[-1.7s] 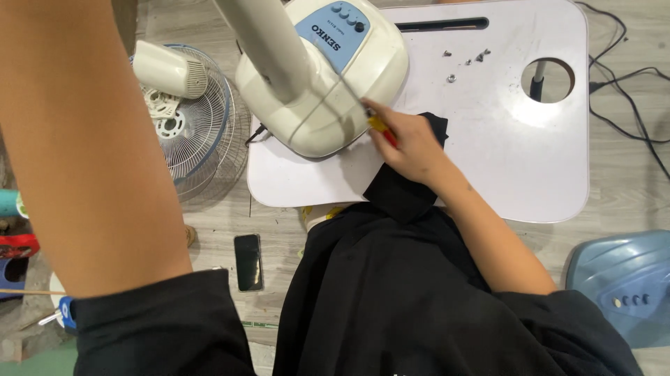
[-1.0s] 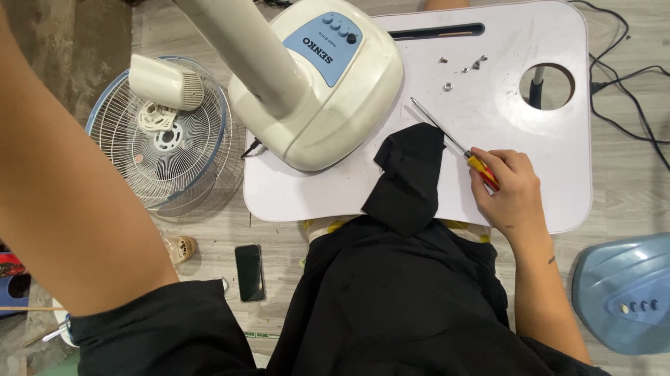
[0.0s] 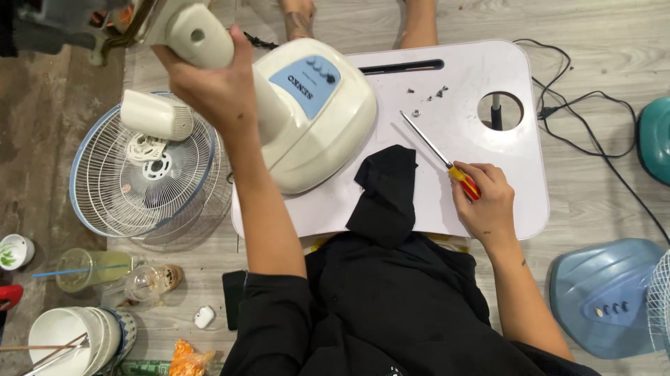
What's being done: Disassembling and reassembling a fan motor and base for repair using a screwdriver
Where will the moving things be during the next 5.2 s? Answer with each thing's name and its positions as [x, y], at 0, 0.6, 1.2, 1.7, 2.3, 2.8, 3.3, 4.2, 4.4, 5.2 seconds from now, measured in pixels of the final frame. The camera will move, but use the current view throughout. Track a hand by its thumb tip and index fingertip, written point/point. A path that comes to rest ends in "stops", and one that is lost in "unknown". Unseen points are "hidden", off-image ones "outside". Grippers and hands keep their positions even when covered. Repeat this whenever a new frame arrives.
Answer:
white Senko fan body with motor: [277, 113] [270, 107] [285, 103] [287, 94] [297, 100] [287, 98] [287, 98] [287, 98] [294, 104] [281, 114]
screwdriver with yellow and red handle: [448, 165] [467, 173] [460, 162] [460, 162] [460, 162] [460, 162] [460, 162] [467, 164] stops
black cloth: [384, 194] [384, 194] [385, 203] [500, 46] [412, 76] stops
small metal nut: [415, 113] [415, 113] [415, 113] [415, 113] [393, 94] [352, 109] [234, 21] hidden hidden hidden
left hand: [236, 25]/[180, 17] [236, 49]/outside [259, 69]/[261, 13] [278, 12]/outside [316, 40]/outside [355, 123]/[353, 104] [257, 39]/[237, 27] [244, 24]/[241, 2] [273, 35]/[241, 3] [286, 49]/[216, 18]
right hand: [454, 181]/[456, 164] [484, 194]/[483, 174] [402, 235]/[386, 225] [483, 99]/[482, 66] [399, 102]/[400, 89] [361, 119]/[358, 113] [434, 152]/[434, 133] [487, 171]/[481, 163] [486, 171]/[481, 164] [479, 173]/[490, 161]

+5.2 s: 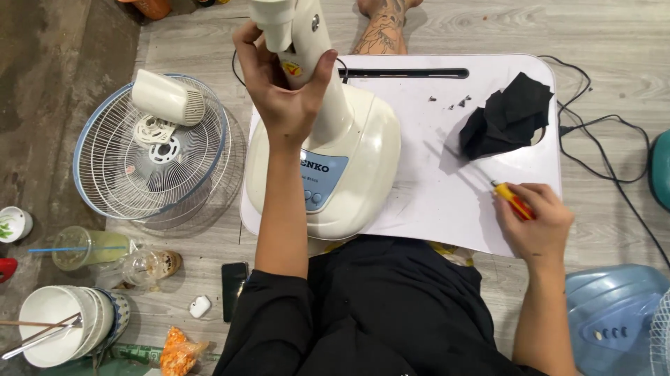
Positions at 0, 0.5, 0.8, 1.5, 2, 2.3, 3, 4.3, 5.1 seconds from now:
white Senko fan body with motor: [333, 125] [316, 126] [304, 125] [300, 129] [300, 124] [301, 123] [303, 124] [300, 126] [298, 127]
screwdriver with yellow and red handle: [490, 182] [463, 101] [448, 90] [452, 86] [451, 77] [461, 62] [452, 74] [454, 68] [452, 57]
left hand: [334, 58]/[271, 20] [339, 49]/[277, 24] [335, 53]/[272, 23] [332, 48]/[275, 25] [329, 45]/[270, 17] [327, 44]/[269, 18] [331, 44]/[273, 16] [327, 46]/[272, 21] [325, 48]/[271, 24]
right hand: [498, 195]/[510, 184] [476, 115]/[495, 95] [463, 107]/[483, 81] [492, 110]/[468, 93] [498, 94]/[463, 50] [503, 70]/[506, 42] [482, 115]/[508, 60] [502, 76]/[493, 56] [491, 71]/[503, 43]

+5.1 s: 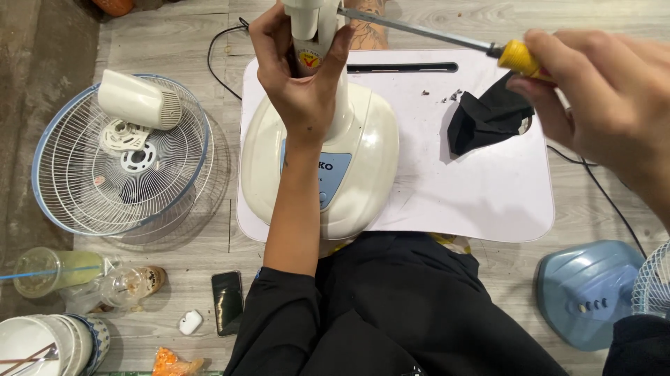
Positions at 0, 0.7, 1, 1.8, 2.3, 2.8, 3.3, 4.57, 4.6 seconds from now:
right hand: [521, 63]/[536, 35] [508, 99]/[536, 30] [511, 87]/[525, 60] [514, 50]/[529, 26] [510, 69]/[523, 35] [513, 68]/[514, 49] [514, 77]/[513, 53] [516, 61]/[523, 33] [514, 72]/[518, 40]

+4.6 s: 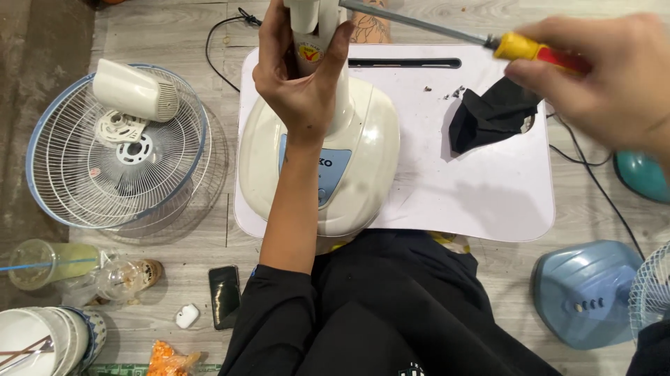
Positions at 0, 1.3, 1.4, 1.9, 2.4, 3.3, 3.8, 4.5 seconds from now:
screwdriver with yellow and red handle: [486, 42] [495, 34] [492, 34] [489, 38] [490, 47] [484, 56] [498, 51] [483, 37]
left hand: [350, 32]/outside [349, 28]/outside [347, 30]/outside [347, 32]/[294, 2] [348, 34]/[295, 2] [303, 2]/[322, 3] outside [391, 30]/outside
right hand: [517, 67]/[521, 34] [538, 36]/[548, 53] [518, 46]/[527, 17] [515, 53]/[522, 26] [515, 56]/[516, 24] [481, 69]/[539, 69] [500, 74]/[545, 84] [481, 49]/[566, 41]

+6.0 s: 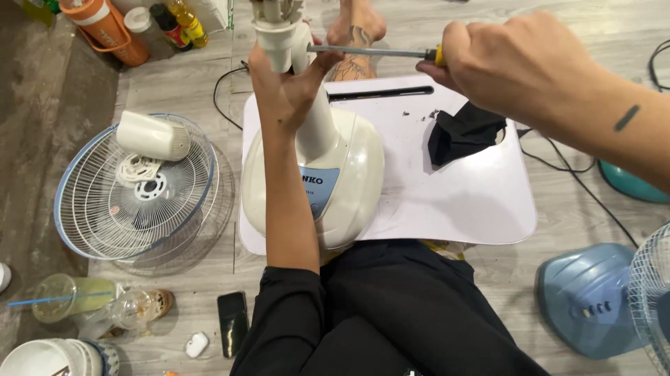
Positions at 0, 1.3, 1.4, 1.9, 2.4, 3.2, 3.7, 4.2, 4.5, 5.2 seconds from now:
white Senko fan body with motor: [317, 134] [288, 126] [291, 121] [291, 131] [295, 131] [302, 139] [310, 137] [319, 136] [324, 137] [324, 143]
screwdriver with yellow and red handle: [425, 54] [407, 165] [416, 168] [416, 168] [416, 168] [416, 168] [414, 176] [439, 148] [398, 109] [412, 105]
left hand: [346, 55]/[321, 41] [170, 48]/[140, 29] [187, 65]/[175, 58] [255, 173]/[269, 176] [301, 101]/[261, 22] [321, 85]/[302, 56] [309, 72]/[236, 51] [323, 77]/[276, 45] [326, 76]/[272, 45] [323, 77]/[276, 54]
right hand: [421, 65]/[479, 59] [388, 186]/[396, 158] [350, 205]/[355, 173] [308, 222]/[297, 195] [312, 224]/[300, 196] [320, 221]/[308, 206] [415, 189]/[417, 167] [447, 165]/[445, 142] [426, 131]/[405, 102] [419, 127]/[437, 133]

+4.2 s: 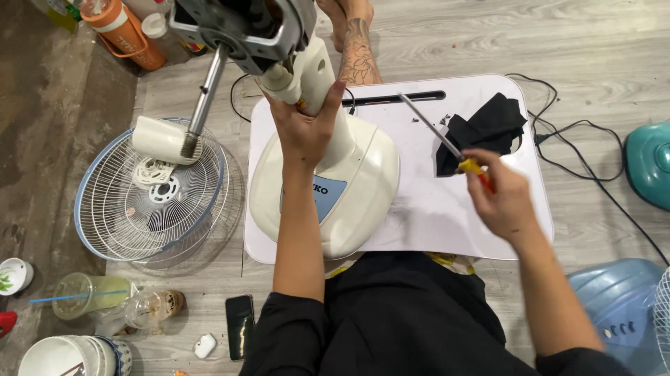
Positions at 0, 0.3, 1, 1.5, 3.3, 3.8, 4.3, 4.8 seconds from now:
white Senko fan body with motor: [337, 144] [342, 145] [342, 151] [336, 151] [318, 156] [320, 154] [320, 154] [314, 155]
screwdriver with yellow and red handle: [459, 157] [417, 118] [431, 114] [446, 183] [398, 196] stops
left hand: [342, 87]/[296, 56] [345, 86]/[293, 56] [342, 87]/[297, 65] [351, 95]/[320, 70] [342, 82]/[322, 67] stops
right hand: [467, 174]/[464, 150] [445, 140]/[424, 111] [438, 136]/[457, 142] [452, 196]/[452, 179] unknown

